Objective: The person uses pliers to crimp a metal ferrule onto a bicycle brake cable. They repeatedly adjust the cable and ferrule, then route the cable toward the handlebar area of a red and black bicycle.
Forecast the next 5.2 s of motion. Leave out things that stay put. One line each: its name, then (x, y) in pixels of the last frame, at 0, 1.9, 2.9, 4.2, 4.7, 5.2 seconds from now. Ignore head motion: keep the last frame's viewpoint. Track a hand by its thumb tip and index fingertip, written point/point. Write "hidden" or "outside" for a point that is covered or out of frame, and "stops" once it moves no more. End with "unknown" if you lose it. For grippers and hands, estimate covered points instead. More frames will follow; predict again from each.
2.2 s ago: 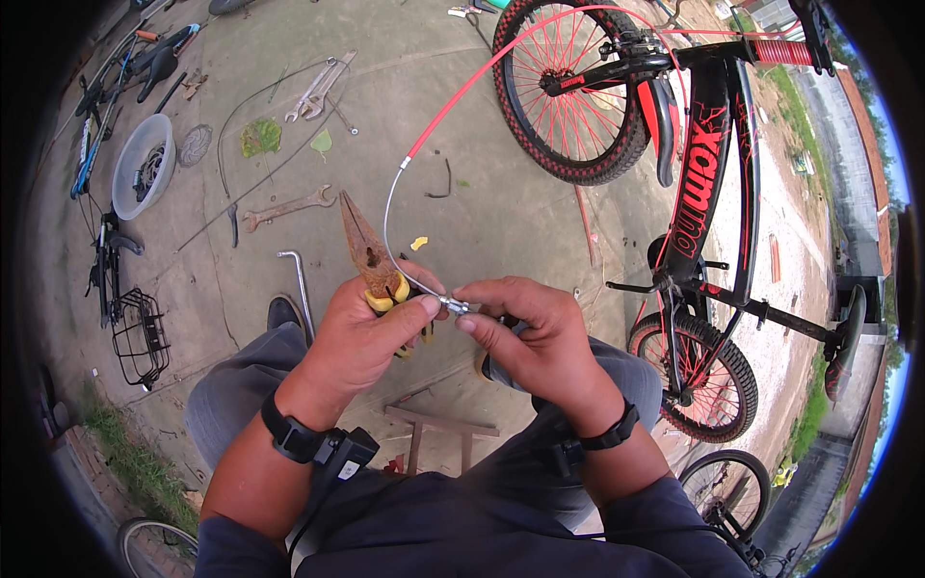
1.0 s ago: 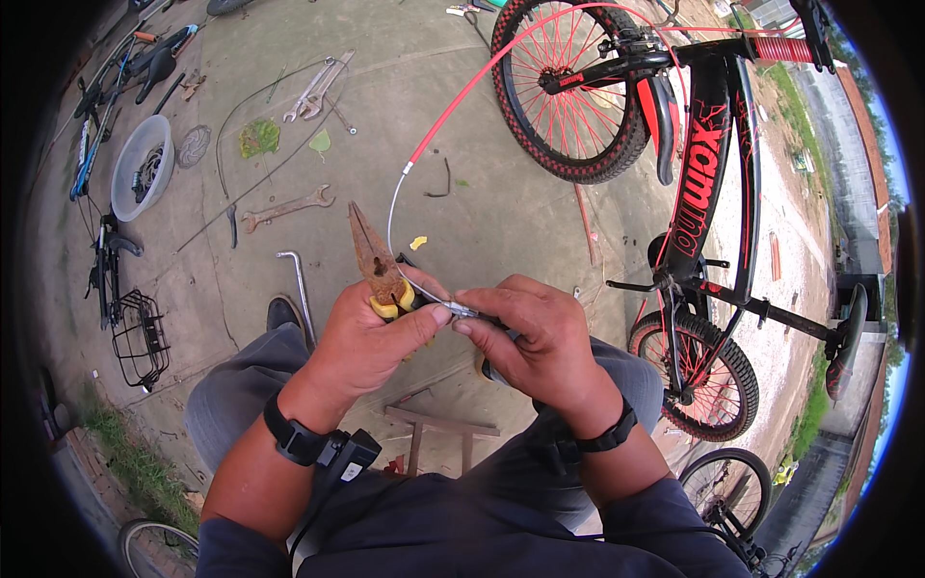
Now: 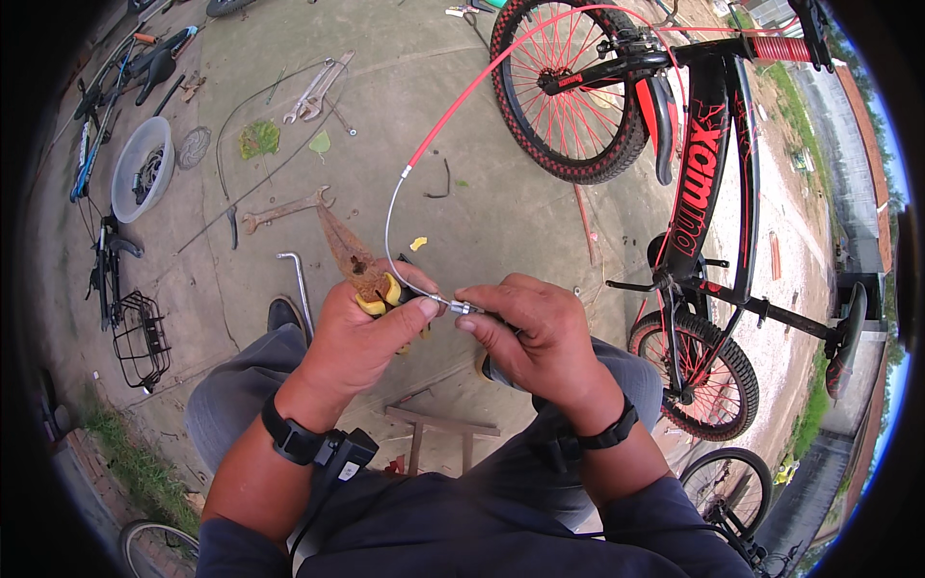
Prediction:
rusty needle-nose pliers with yellow-black handles: (367, 275) (371, 273) (422, 353) (454, 359) (459, 362) (462, 377)
brake cable with red housing: (412, 163) (416, 165) (423, 178) (426, 179) (427, 182) (438, 194)
silver metal ferrule: (460, 306) (467, 311) (503, 297) (514, 280) (510, 286) (519, 299)
left hand: (428, 304)/(431, 292) (430, 306)/(429, 297) (403, 378)/(417, 357) (474, 378)/(460, 384) (479, 383)/(466, 391) (488, 407)/(475, 420)
right hand: (461, 325)/(463, 300) (465, 326)/(466, 302) (515, 312)/(499, 286) (551, 257)/(495, 262) (534, 258)/(485, 278) (542, 263)/(490, 294)

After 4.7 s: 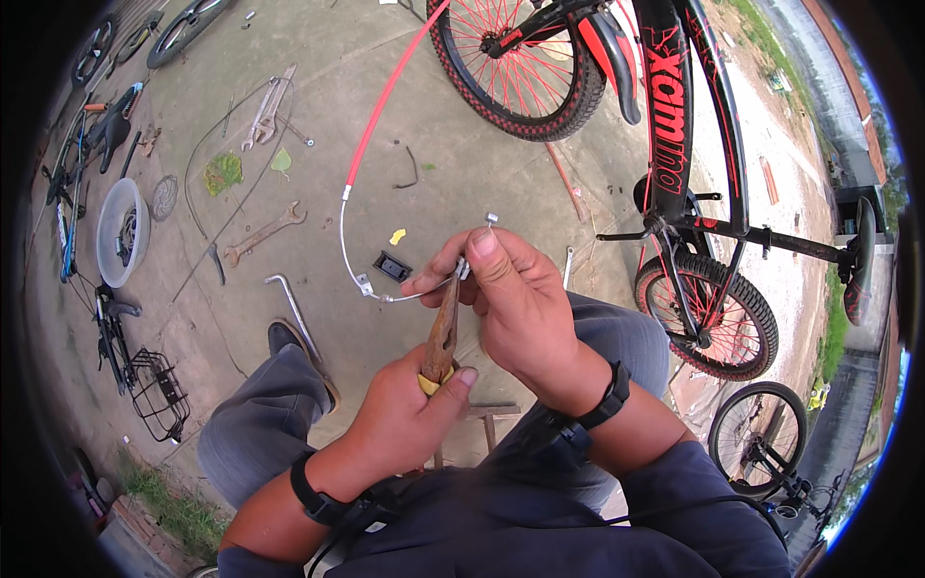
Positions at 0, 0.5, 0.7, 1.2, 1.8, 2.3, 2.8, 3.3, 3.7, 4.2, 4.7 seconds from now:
rusty needle-nose pliers with yellow-black handles: (439, 355) (443, 372) (443, 373) (429, 355) (417, 350) (414, 348) (424, 353) (410, 344) (419, 360) (404, 337) (405, 336)
silver metal ferrule: (462, 269) (473, 282) (475, 282) (465, 267) (462, 272) (455, 265) (454, 275) (441, 281) (448, 286) (443, 273) (439, 273)
left hand: (464, 373)/(453, 383) (475, 398)/(465, 413) (475, 401)/(467, 418) (457, 375)/(442, 382) (446, 361)/(416, 359) (440, 365)/(415, 363) (442, 381)/(440, 379) (428, 367)/(427, 352) (441, 381)/(447, 381) (417, 351)/(407, 330) (416, 353)/(405, 338)
right hand: (481, 234)/(436, 266) (488, 238)/(444, 282) (491, 241)/(444, 280) (480, 237)/(442, 256) (473, 251)/(466, 250) (468, 238)/(457, 251) (464, 251)/(451, 256) (443, 262)/(441, 263) (456, 260)/(446, 266) (449, 256)/(445, 255) (440, 262)/(443, 258)

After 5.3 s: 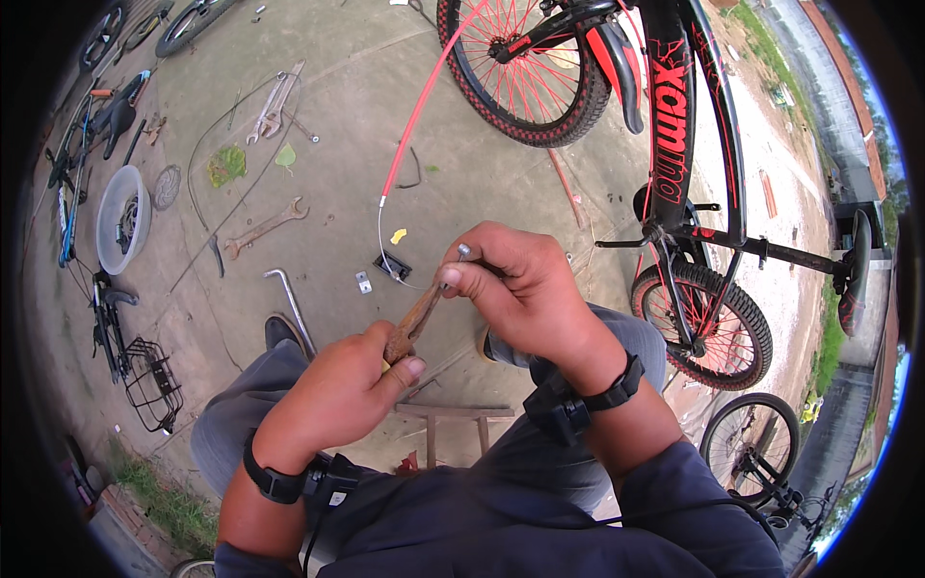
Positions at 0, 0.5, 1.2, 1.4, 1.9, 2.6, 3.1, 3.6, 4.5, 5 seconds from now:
rusty needle-nose pliers with yellow-black handles: (399, 342) (400, 356) (405, 354) (419, 350) (420, 348) (423, 348) (304, 268) (333, 281) (345, 291) (338, 287)
brake cable with red housing: (386, 192) (396, 201) (392, 199) (387, 195) (368, 173) (363, 171) (347, 156) (335, 153) (350, 161) (343, 157)
silver metal ferrule: (444, 285) (445, 295) (446, 289) (453, 276) (479, 236) (476, 242) (462, 256) (425, 294) (419, 301) (416, 297)
left hand: (409, 365)/(396, 357) (412, 385)/(400, 385) (425, 384)/(418, 381) (442, 376)/(438, 370) (435, 371)/(434, 362) (446, 366)/(440, 357) (342, 258)/(353, 260) (377, 292)/(389, 278) (398, 303)/(400, 293) (392, 295)/(399, 283)
right hand: (444, 273)/(455, 274) (448, 278)/(448, 284) (446, 273)/(449, 279) (456, 259)/(455, 263) (494, 209)/(480, 221) (495, 213)/(480, 226) (483, 233)/(470, 247) (443, 297)/(435, 281) (432, 314)/(425, 298) (431, 315)/(420, 288)

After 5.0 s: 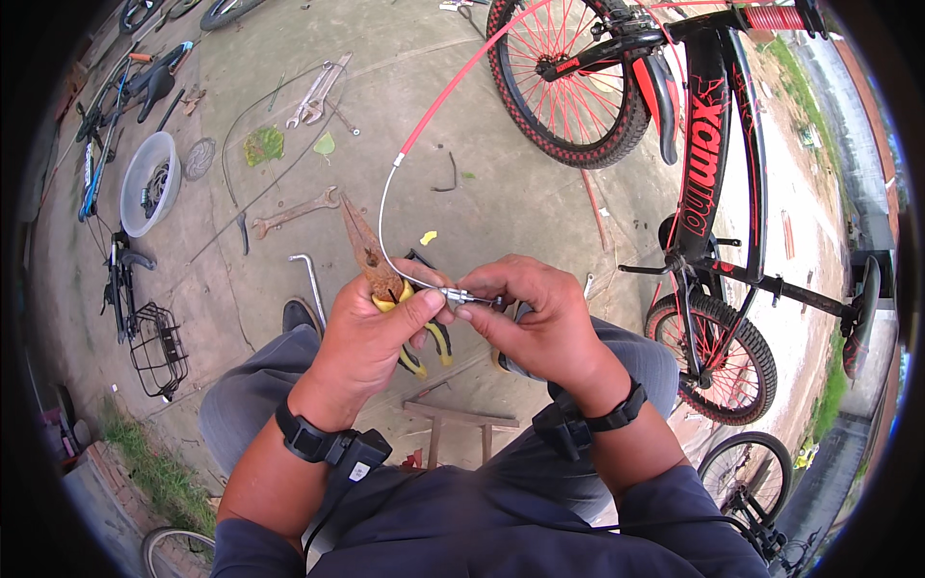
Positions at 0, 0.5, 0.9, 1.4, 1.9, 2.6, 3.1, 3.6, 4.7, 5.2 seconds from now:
rusty needle-nose pliers with yellow-black handles: (382, 276) (385, 277) (381, 280) (378, 281) (378, 285) (380, 285) (358, 269) (362, 268) (383, 282) (373, 276)
silver metal ferrule: (457, 295) (457, 297) (457, 298) (455, 298) (453, 300) (455, 302) (437, 286) (440, 290) (440, 299) (441, 298)
left hand: (434, 290)/(441, 280) (438, 294)/(442, 281) (441, 299)/(440, 286) (439, 303)/(433, 291) (437, 310)/(430, 298) (439, 305)/(431, 295) (420, 288)/(407, 273) (421, 289)/(416, 273) (420, 294)/(420, 280) (387, 266)/(411, 271)
right hand: (469, 314)/(463, 287) (466, 314)/(465, 288) (460, 315)/(468, 294) (460, 315)/(463, 292) (458, 315)/(456, 296) (458, 320)/(464, 294) (478, 313)/(475, 288) (477, 315)/(476, 299) (450, 315)/(454, 305) (451, 313)/(455, 301)

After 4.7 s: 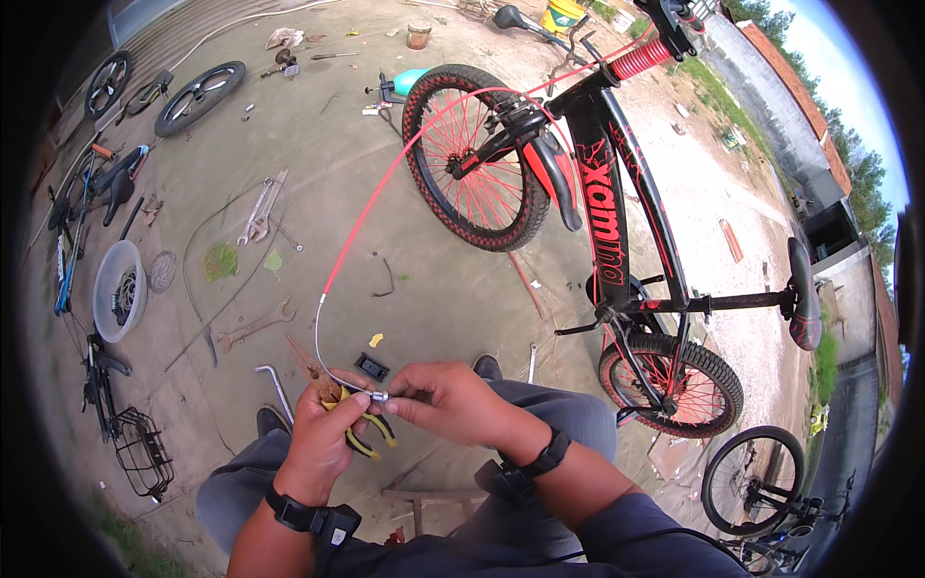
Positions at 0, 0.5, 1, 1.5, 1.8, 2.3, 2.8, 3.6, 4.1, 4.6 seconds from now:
silver metal ferrule: (379, 396) (379, 395) (386, 392) (386, 387) (393, 392) (396, 391) (397, 390) (398, 390) (395, 389) (389, 387)
left hand: (361, 394)/(360, 382) (332, 374)/(352, 376) (348, 383)/(351, 373) (355, 383)/(354, 375) stops

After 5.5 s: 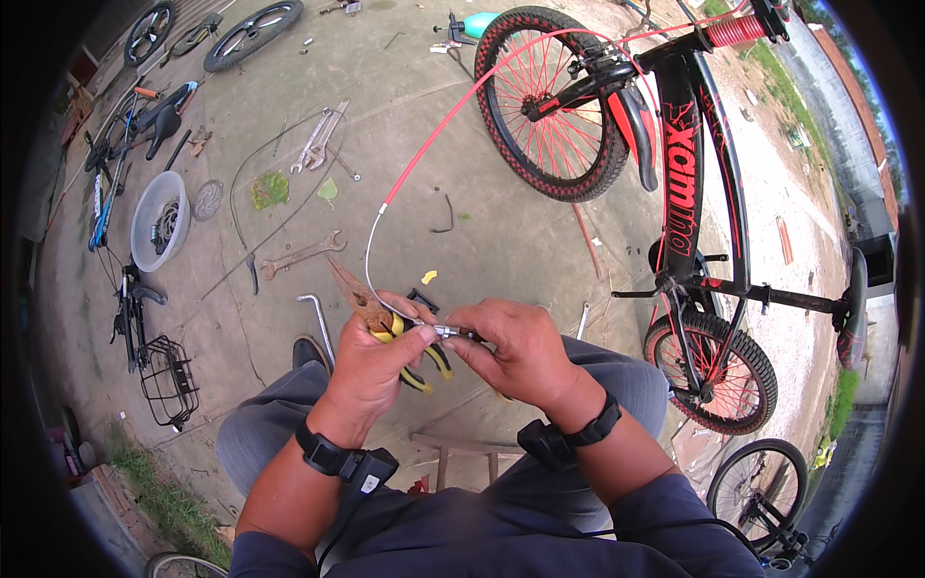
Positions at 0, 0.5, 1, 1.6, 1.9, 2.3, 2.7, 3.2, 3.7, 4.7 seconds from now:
rusty needle-nose pliers with yellow-black handles: (374, 314) (377, 314) (377, 315) (373, 314) (373, 315) (383, 319) (399, 326) (405, 330) (368, 312) (366, 307)
silver metal ferrule: (445, 331) (444, 330) (443, 331) (437, 329) (434, 328) (433, 329) (439, 339) (442, 342) (412, 322) (411, 320)
left hand: (426, 331)/(411, 309) (429, 332)/(413, 312) (429, 333)/(413, 313) (424, 332)/(409, 310) (426, 337)/(409, 308) (435, 340)/(415, 310) (447, 348)/(435, 325) (447, 351)/(439, 332) (411, 329)/(404, 308) (401, 319)/(407, 299)
right hand: (450, 346)/(452, 323) (450, 346)/(453, 324) (447, 347)/(454, 326) (461, 341)/(461, 330) (459, 342)/(458, 332) (460, 344)/(459, 336) (461, 351)/(464, 363) (488, 323)/(483, 342) (481, 324)/(479, 342) (475, 333)/(477, 344)

